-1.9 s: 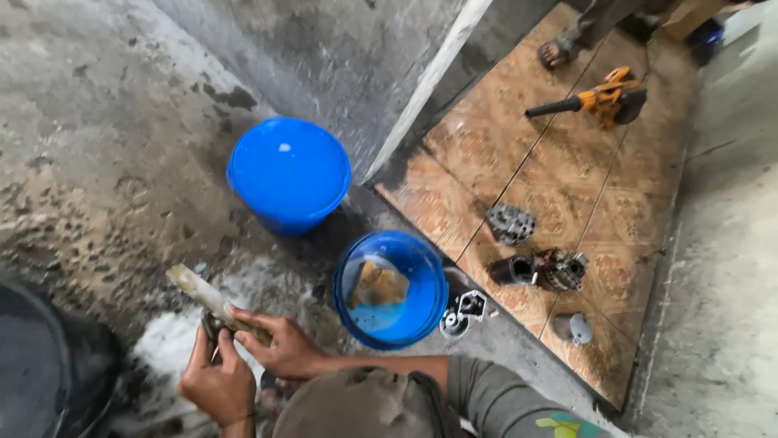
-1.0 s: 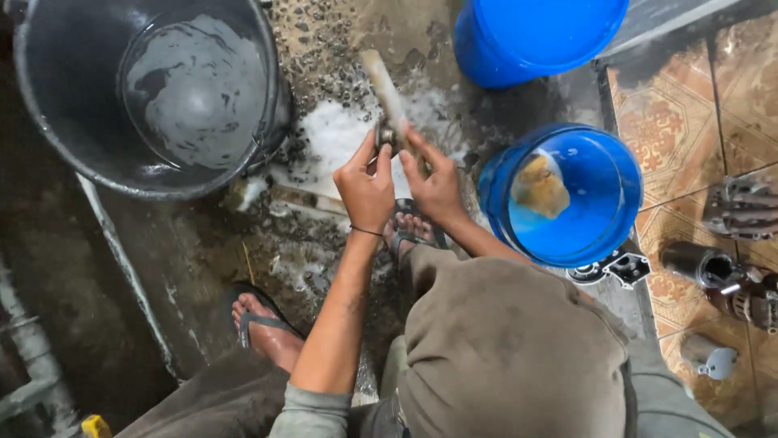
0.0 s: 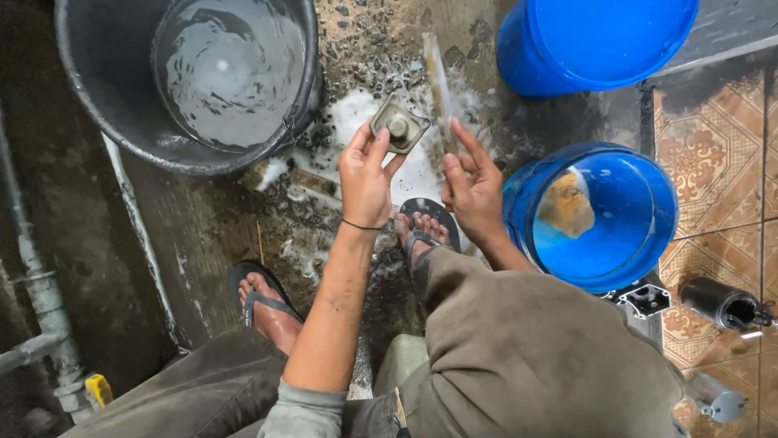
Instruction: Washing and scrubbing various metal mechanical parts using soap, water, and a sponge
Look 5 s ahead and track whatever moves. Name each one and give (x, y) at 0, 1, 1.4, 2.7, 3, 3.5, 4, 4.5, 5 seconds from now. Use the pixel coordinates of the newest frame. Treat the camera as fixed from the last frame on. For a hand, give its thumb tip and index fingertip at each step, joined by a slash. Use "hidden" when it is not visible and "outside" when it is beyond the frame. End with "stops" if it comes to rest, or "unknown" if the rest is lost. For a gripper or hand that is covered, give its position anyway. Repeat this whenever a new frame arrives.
small square metal cover: (399, 125) (408, 147) (410, 134) (415, 150) (405, 133) (410, 132) (399, 129) (400, 135) (393, 135)
soapy wooden scrub brush: (440, 95) (419, 115) (413, 105) (467, 85) (474, 80) (444, 81) (419, 101) (406, 106) (391, 106)
left hand: (387, 134)/(382, 114) (414, 156)/(417, 157) (417, 153)/(418, 153) (419, 148)/(429, 135) (423, 140)/(417, 122) (401, 139)/(405, 123) (409, 143)/(400, 142) (407, 148)/(406, 137) (404, 149)/(399, 134)
right hand: (451, 158)/(456, 126) (424, 172)/(424, 141) (424, 170)/(425, 142) (466, 140)/(470, 113) (475, 137)/(483, 108) (429, 141)/(427, 142) (438, 150)/(442, 117) (419, 156)/(416, 129) (420, 155)/(415, 129)

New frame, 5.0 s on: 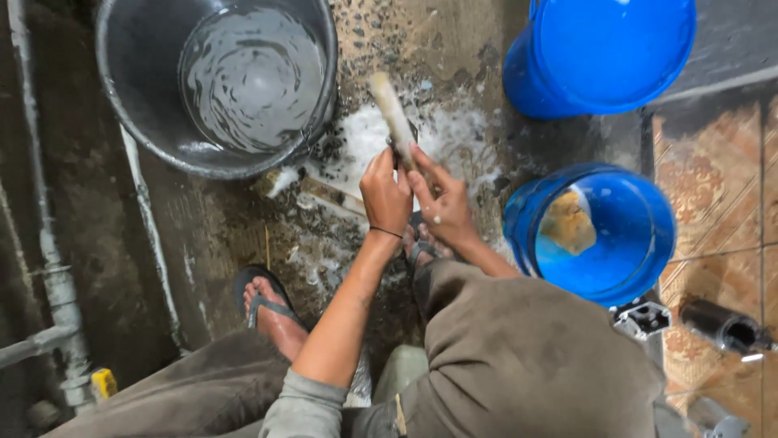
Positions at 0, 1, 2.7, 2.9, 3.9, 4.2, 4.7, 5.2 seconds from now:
small square metal cover: (396, 148) (403, 146) (38, 161) (82, 181) (102, 191) (85, 198) (69, 209) (86, 121)
left hand: (407, 162)/(402, 148) (403, 159)/(400, 147) (34, 178)/(62, 167) (83, 192)/(101, 188) (107, 205)/(106, 194) (111, 213)/(92, 202) (81, 224)/(59, 216) (95, 145)/(65, 120)
right hand: (421, 167)/(417, 143) (414, 164)/(415, 142) (524, 63)/(536, 22) (232, 107)/(233, 99) (243, 21)/(252, 35) (11, 131)/(50, 163) (160, 71)/(182, 89) (122, 41)/(133, 35)

